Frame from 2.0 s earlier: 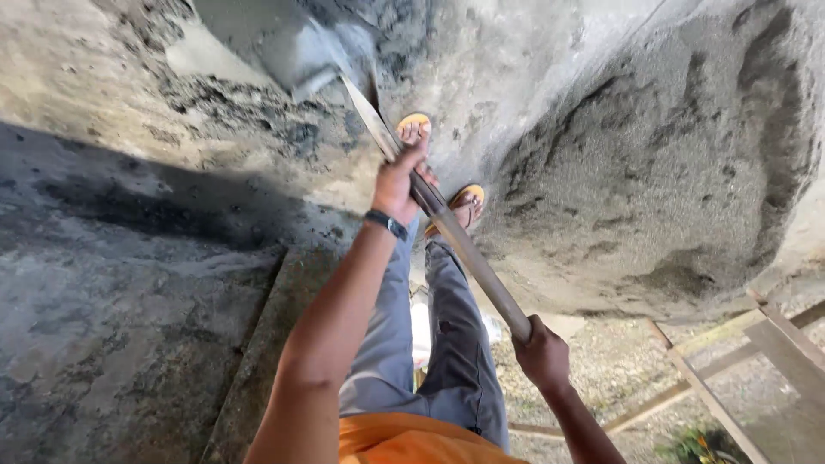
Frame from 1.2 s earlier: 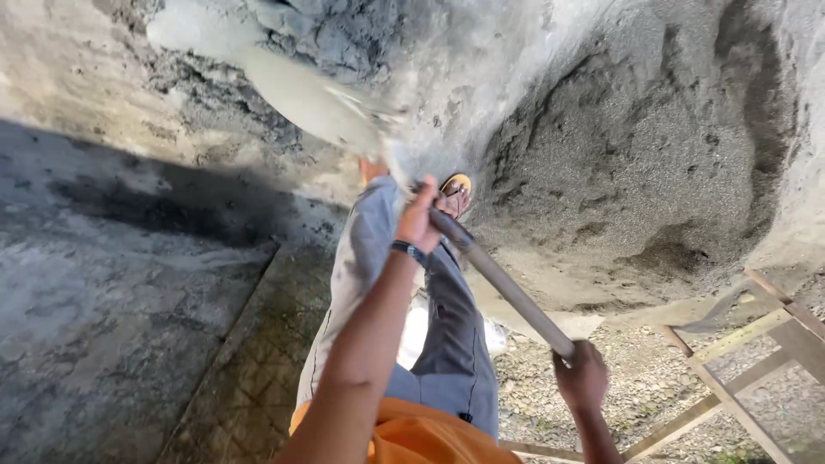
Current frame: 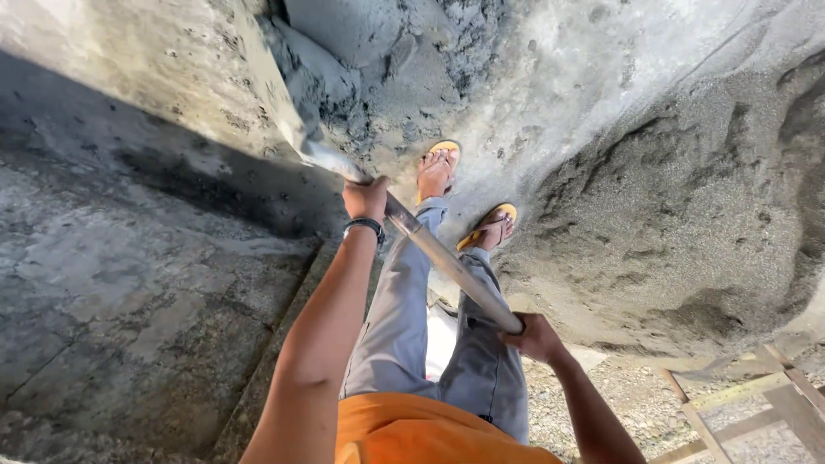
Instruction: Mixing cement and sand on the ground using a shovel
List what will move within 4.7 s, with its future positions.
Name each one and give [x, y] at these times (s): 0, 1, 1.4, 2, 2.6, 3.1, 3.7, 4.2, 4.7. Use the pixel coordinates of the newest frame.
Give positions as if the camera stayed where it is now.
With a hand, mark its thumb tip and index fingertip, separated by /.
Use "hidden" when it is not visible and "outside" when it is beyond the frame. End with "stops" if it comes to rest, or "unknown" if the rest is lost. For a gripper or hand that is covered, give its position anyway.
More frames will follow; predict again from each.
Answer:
metal shovel with wooden handle: [376, 196] [441, 228] [438, 230] [491, 281] [371, 220] [383, 255] [613, 238] outside outside
left hand: [385, 184]/[374, 186] [478, 234]/[460, 231] [466, 248]/[450, 227] [514, 266]/[506, 279] [403, 220]/[390, 218] [421, 242]/[415, 254] [621, 230]/[602, 226] [465, 282]/[460, 281] [566, 175]/[553, 175]
right hand: [503, 340]/[509, 332] [555, 425]/[550, 420] [532, 431]/[531, 432] [594, 438]/[604, 442] [506, 391]/[518, 391] outside outside outside outside

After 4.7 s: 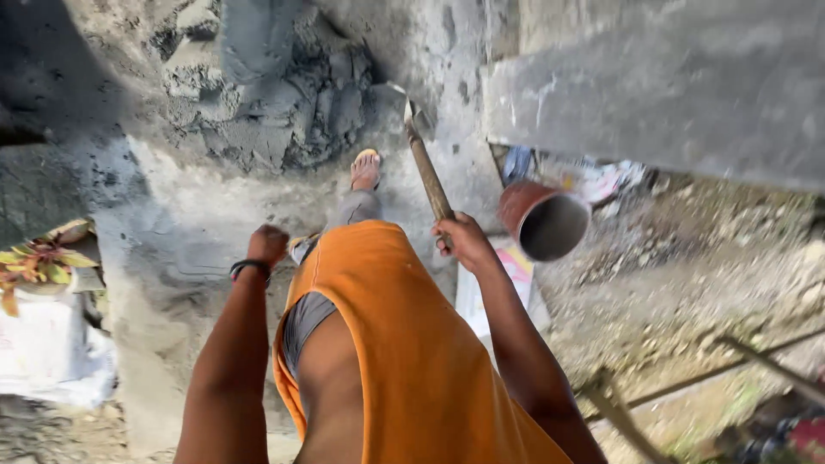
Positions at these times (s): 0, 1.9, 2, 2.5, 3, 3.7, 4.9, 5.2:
metal shovel with wooden handle: [421, 155] [470, 102] [474, 109] [479, 115] [481, 125] [507, 141] [408, 21] [408, 13]
right hand: [438, 223]/[438, 221] [476, 45]/[473, 53] [482, 49]/[478, 61] [491, 69]/[485, 79] [505, 81]/[502, 85] [605, 143]/[591, 122] [516, 5]/outside outside

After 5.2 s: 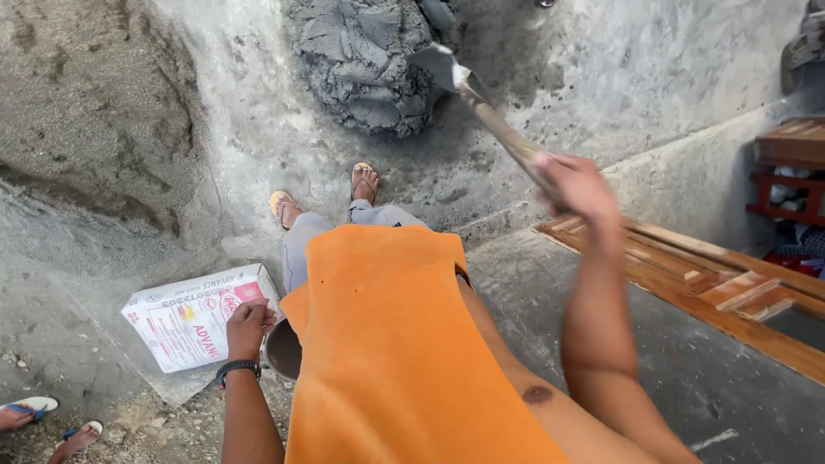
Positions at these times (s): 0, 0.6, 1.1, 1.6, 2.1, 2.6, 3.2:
metal shovel with wooden handle: [485, 113] [475, 127] [418, 82] [441, 80] [394, 18] outside outside
left hand: [263, 305]/[264, 302] [273, 330]/[274, 334] [257, 307]/[259, 305] [265, 335]/[269, 339] [193, 252]/[202, 252] outside outside
right hand: [536, 165]/[534, 163] [506, 212]/[510, 212] [428, 134]/[442, 119] [466, 157]/[479, 134] [437, 129]/[453, 107] outside outside

